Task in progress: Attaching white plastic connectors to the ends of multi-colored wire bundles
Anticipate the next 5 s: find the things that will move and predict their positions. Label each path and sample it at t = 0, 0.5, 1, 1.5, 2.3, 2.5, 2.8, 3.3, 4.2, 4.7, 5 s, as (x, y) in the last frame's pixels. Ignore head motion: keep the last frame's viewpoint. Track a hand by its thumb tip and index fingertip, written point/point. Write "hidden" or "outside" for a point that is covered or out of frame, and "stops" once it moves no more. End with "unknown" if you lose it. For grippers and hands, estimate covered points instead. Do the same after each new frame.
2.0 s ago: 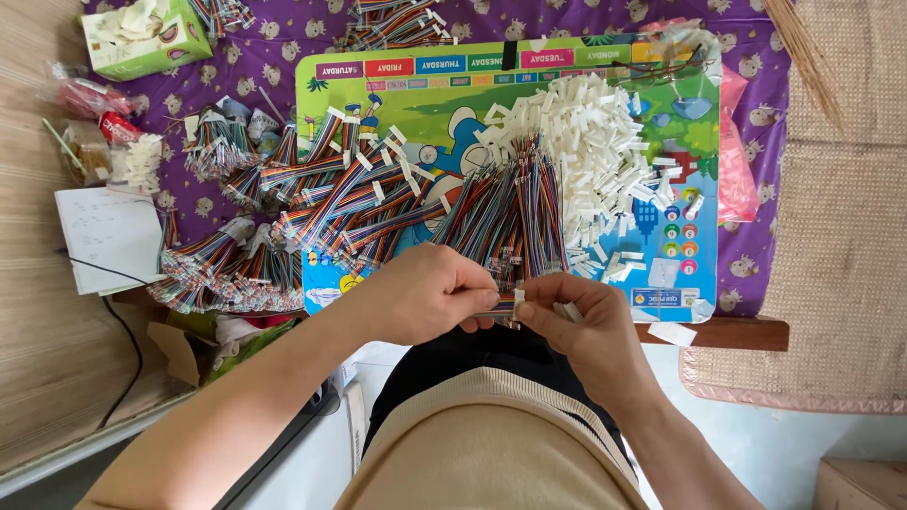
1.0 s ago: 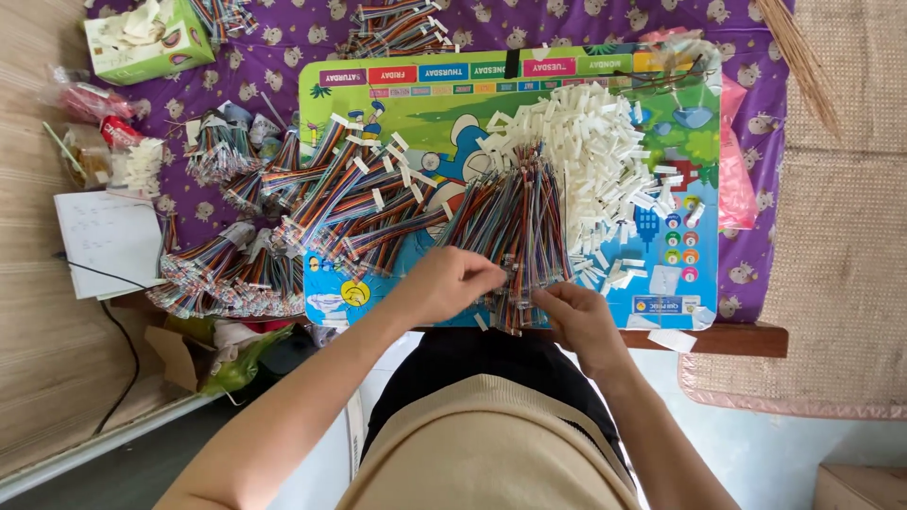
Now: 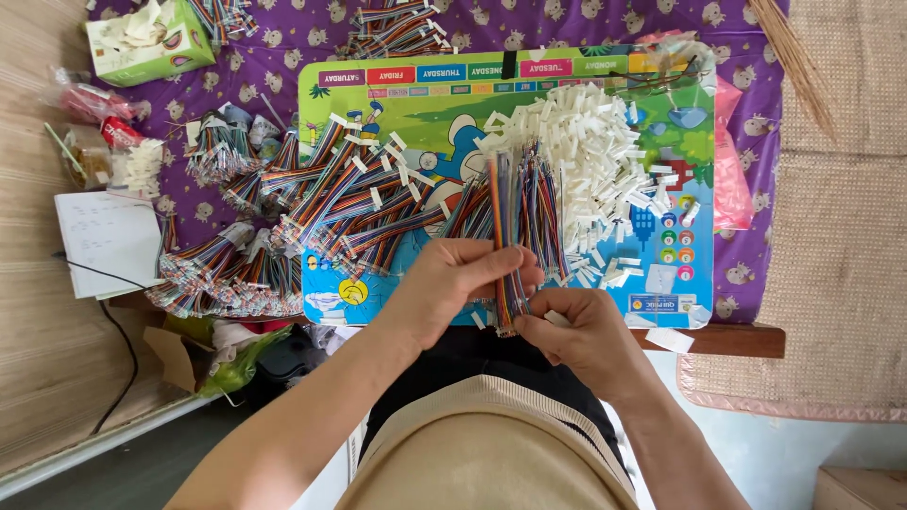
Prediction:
rainbow ribbon cable: (503, 238) (490, 309) (490, 327) (469, 328) (449, 325) (451, 340) (443, 332) (434, 331) (430, 318) (439, 316) (441, 309)
left hand: (526, 257)/(536, 261) (537, 246)/(541, 264) (535, 295)/(543, 291) (531, 291)/(535, 294) (517, 328)/(520, 335) (522, 354)/(527, 361) (516, 337)/(520, 343) (510, 332)/(512, 339) (502, 321)/(512, 329) (514, 319)/(517, 335) (505, 316)/(503, 336)
right hand: (519, 324)/(523, 337) (559, 269)/(551, 303) (550, 251)/(546, 295) (532, 256)/(521, 261) (526, 342)/(520, 327) (530, 339)/(523, 328) (544, 325)/(529, 313) (543, 327)/(528, 307) (532, 321)/(519, 305) (529, 319)/(523, 303) (527, 312)/(523, 302)

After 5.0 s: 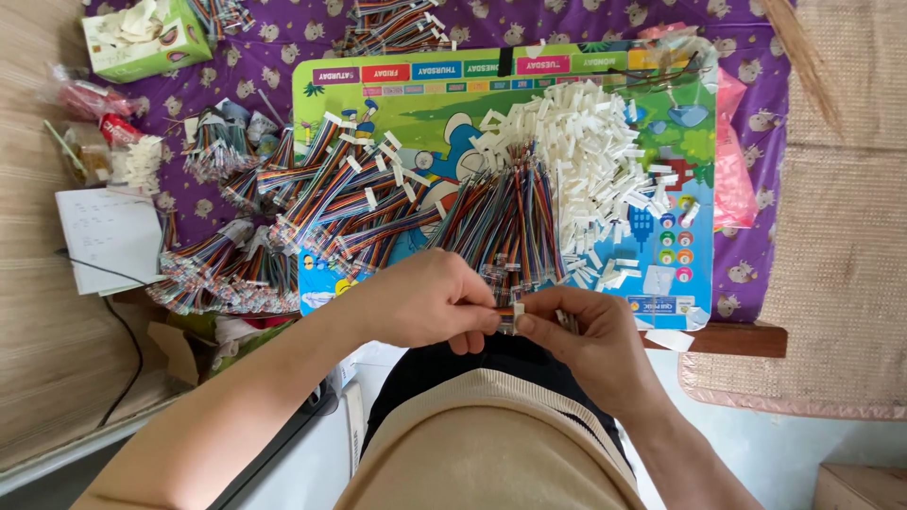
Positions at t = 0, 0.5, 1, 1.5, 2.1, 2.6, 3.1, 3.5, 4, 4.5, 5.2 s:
rainbow ribbon cable: (432, 315) (434, 308) (340, 206) hidden hidden hidden hidden hidden hidden hidden hidden
rainbow ribbon cable: hidden hidden hidden (521, 226) (519, 223) (494, 271) (490, 319) (485, 319) (465, 298) (447, 320) (440, 319)
white plastic connector: (517, 315) (523, 298) (380, 165) hidden hidden hidden hidden hidden hidden hidden hidden
left hand: (495, 322)/(493, 343) (511, 313)/(498, 338) (384, 186)/(383, 179) (497, 276)/(500, 286) (541, 279)/(545, 289) (517, 208)/(533, 211) (537, 282)/(544, 281) (536, 280)/(545, 278) (522, 254)/(531, 256) (507, 298)/(516, 299) (514, 307)/(519, 313)
right hand: (519, 318)/(515, 307) (525, 308)/(524, 300) (538, 268)/(554, 274) (525, 278)/(551, 285) (524, 300)/(516, 301) (532, 332)/(516, 332) (536, 235)/(513, 244) (532, 236)/(515, 245) (560, 220)/(530, 203) (531, 291)/(528, 280) (546, 300)/(529, 290)

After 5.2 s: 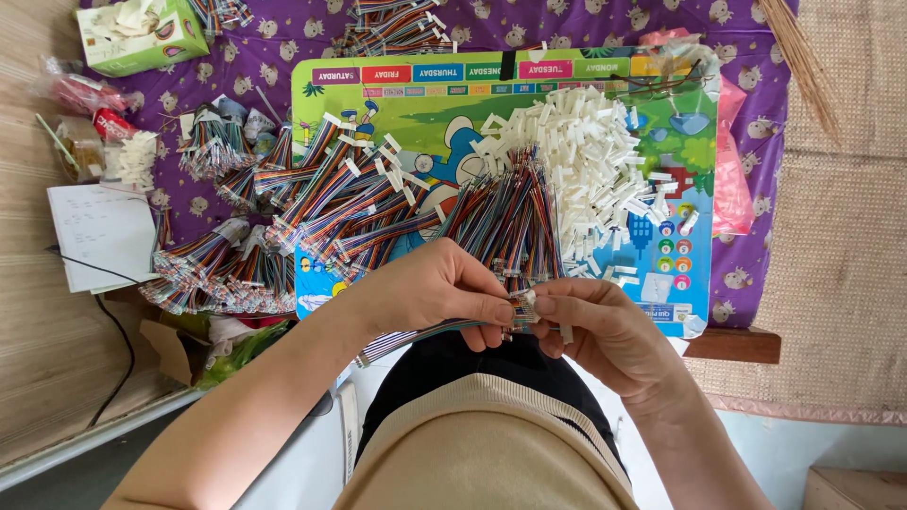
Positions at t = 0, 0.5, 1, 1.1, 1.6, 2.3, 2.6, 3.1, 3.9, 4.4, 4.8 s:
rainbow ribbon cable: (439, 329) (433, 328) (428, 330) (428, 331) (426, 332) (431, 326) (428, 326) (428, 318) (333, 214) hidden hidden
left hand: (515, 318)/(519, 323) (511, 319)/(514, 330) (504, 321)/(511, 336) (502, 322)/(509, 336) (495, 327)/(506, 334) (509, 311)/(502, 335) (494, 320)/(496, 346) (505, 316)/(492, 349) (374, 205)/(366, 193) (480, 311)/(465, 310) (460, 289)/(448, 262)
right hand: (545, 308)/(529, 297) (550, 316)/(533, 305) (541, 323)/(526, 309) (538, 322)/(520, 306) (528, 319)/(519, 306) (523, 302)/(519, 291) (518, 316)/(517, 304) (519, 311)/(516, 301) (510, 284)/(513, 292) (480, 287)/(476, 311) (497, 297)/(493, 308)

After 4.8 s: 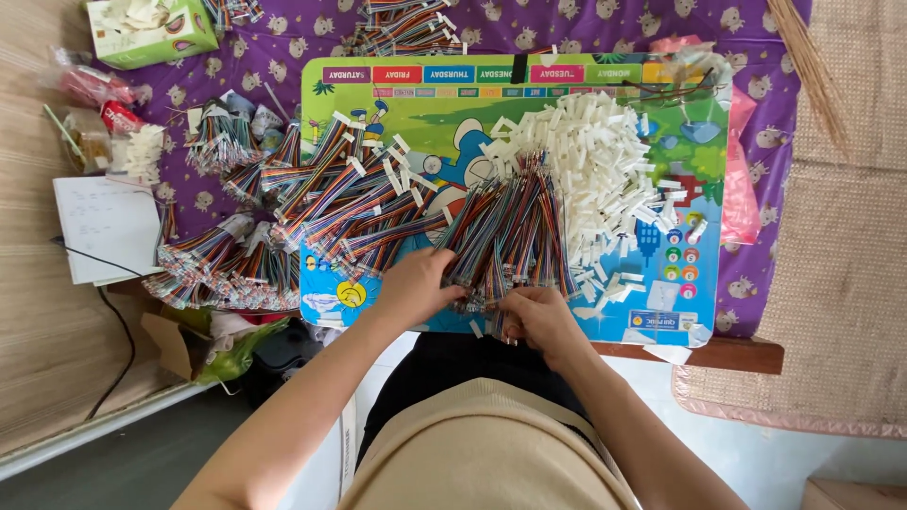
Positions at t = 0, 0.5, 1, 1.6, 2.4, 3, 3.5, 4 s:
rainbow ribbon cable: (489, 248) (487, 238) (509, 242) (478, 271) (482, 337) (471, 345) (461, 348) (459, 321)
left hand: (465, 292)/(454, 265) (478, 295)/(474, 275) (507, 285)/(503, 293) (475, 206)/(493, 205) (531, 312)/(536, 309) (524, 320)/(531, 315) (526, 317)/(531, 314) (506, 292)/(516, 290)
right hand: (503, 300)/(498, 311) (487, 277)/(476, 296) (512, 317)/(495, 332) (497, 348)/(490, 360) (546, 250)/(518, 293) (538, 261)/(514, 310) (519, 263)/(501, 282) (558, 296)/(534, 249)

